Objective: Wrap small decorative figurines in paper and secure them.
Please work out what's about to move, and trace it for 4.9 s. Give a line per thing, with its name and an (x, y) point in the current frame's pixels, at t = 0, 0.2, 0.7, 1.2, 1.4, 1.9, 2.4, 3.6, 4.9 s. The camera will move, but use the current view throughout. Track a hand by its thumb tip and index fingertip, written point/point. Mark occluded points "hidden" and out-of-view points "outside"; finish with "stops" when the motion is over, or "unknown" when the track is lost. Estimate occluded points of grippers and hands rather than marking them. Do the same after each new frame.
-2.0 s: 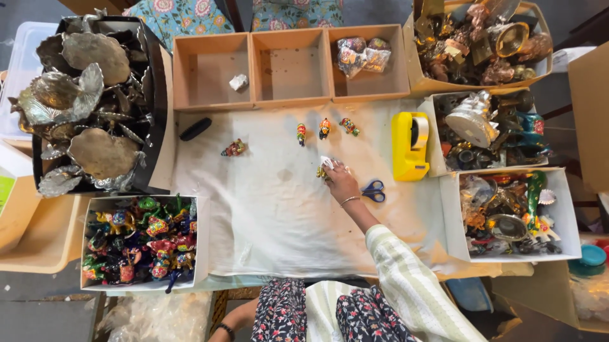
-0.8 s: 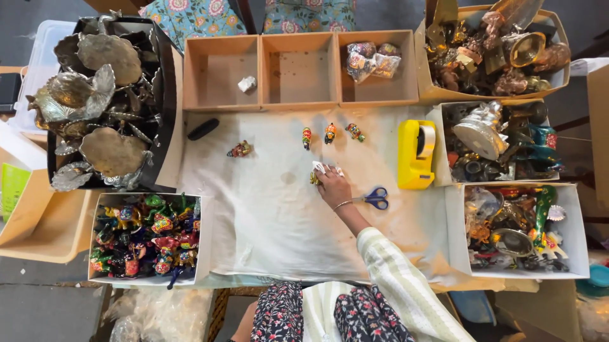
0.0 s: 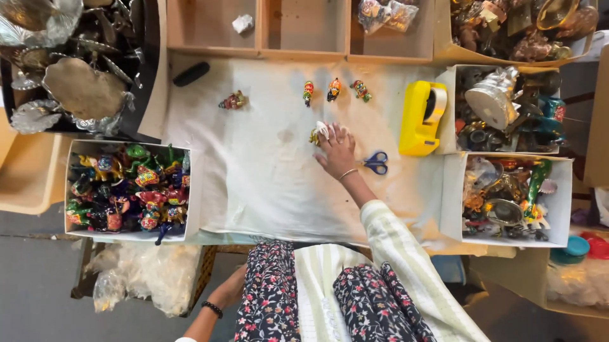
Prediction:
small green and gold painted figurine: (315, 138) (316, 139) (319, 132) (316, 126) (318, 131) hidden hidden hidden (322, 128)
crumpled white wrapping paper: (324, 130) (324, 130) (330, 121) (320, 115) (324, 118) (315, 126) (314, 131) (325, 121) (335, 123)
left hand: (258, 265)/(268, 264) (264, 252)/(267, 255) (311, 143)/(315, 144) (310, 111)/(309, 109) (313, 115)/(315, 110) (309, 116)/(314, 111) (319, 125)/(324, 123) (319, 122)/(325, 126) (333, 132)/(318, 120)
right hand: (314, 155)/(320, 130) (316, 154)/(320, 131) (327, 139)/(326, 121) (322, 131)/(328, 110) (324, 118)/(326, 102) (326, 118)/(318, 106) (325, 128)/(326, 111) (336, 122)/(339, 105) (346, 128)/(334, 115)

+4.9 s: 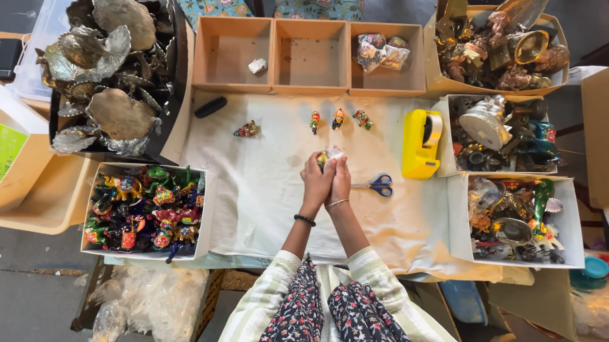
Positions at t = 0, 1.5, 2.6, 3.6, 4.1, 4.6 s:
small green and gold painted figurine: (324, 159) (309, 175) (307, 173) (305, 172) (311, 165) (306, 165)
crumpled white wrapping paper: (335, 154) (305, 158) (310, 158) (311, 165) (317, 161) (313, 165)
left hand: (333, 162)/(320, 153) (306, 160)/(308, 154) stops
right hand: (345, 157)/(333, 147) (313, 168)/(312, 155) (318, 162)/(316, 151) stops

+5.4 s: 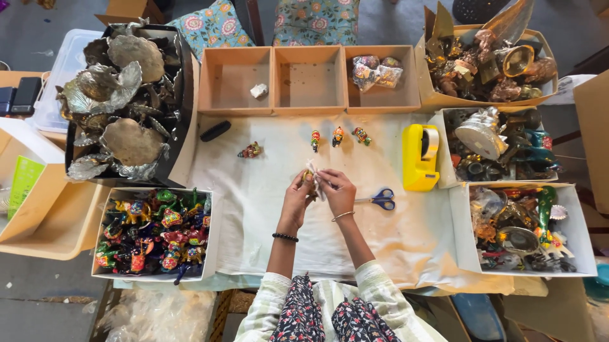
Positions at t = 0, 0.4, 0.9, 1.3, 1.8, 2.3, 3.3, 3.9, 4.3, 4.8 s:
crumpled white wrapping paper: (315, 178) (311, 181) (317, 182) (317, 181) (309, 185) (323, 177) (323, 182) stops
left hand: (308, 176)/(309, 170) (307, 177)/(304, 168) (309, 183)/(305, 174) (308, 181)/(305, 173) (306, 181)/(304, 174) (310, 181)/(309, 175) (315, 187)/(309, 179) stops
right hand: (320, 178)/(321, 169) (316, 182)/(317, 173) (320, 181)/(321, 174) (319, 181)/(320, 175) (314, 181)/(316, 177) (324, 177)/(326, 174) (325, 183)/(327, 179) stops

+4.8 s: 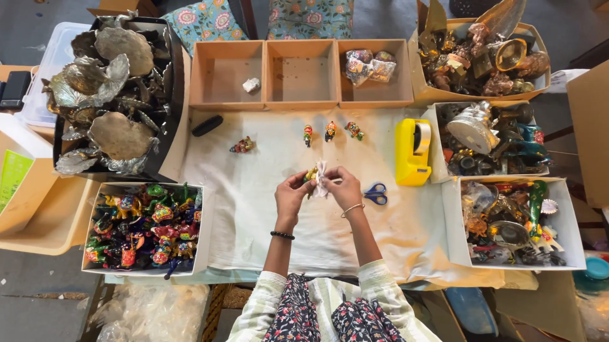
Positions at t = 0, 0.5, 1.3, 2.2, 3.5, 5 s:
left hand: (314, 182)/(308, 171) (320, 186)/(313, 174) (322, 194)/(315, 176) (316, 183)/(310, 174) (307, 174)/(304, 174) (310, 179)/(306, 176)

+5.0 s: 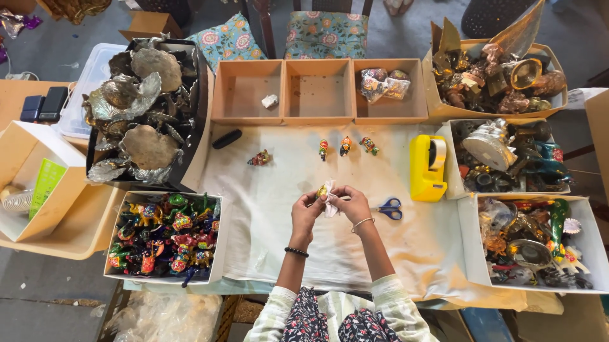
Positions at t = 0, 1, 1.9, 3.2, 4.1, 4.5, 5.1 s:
crumpled white wrapping paper: (330, 198) (332, 201) (337, 202) (325, 210) (328, 207) (322, 205) (328, 208)
left hand: (324, 195)/(321, 191) (325, 197)/(321, 192) (330, 208)/(327, 194) (325, 211)/(318, 191) (323, 218)/(323, 203) (315, 215)/(316, 198) (321, 207)/(322, 207)
right hand: (331, 196)/(332, 193) (333, 199)/(334, 196) (340, 201)/(339, 197) (330, 209)/(326, 201) (331, 208)/(331, 201) (326, 210)/(324, 206) (331, 208)/(330, 203)

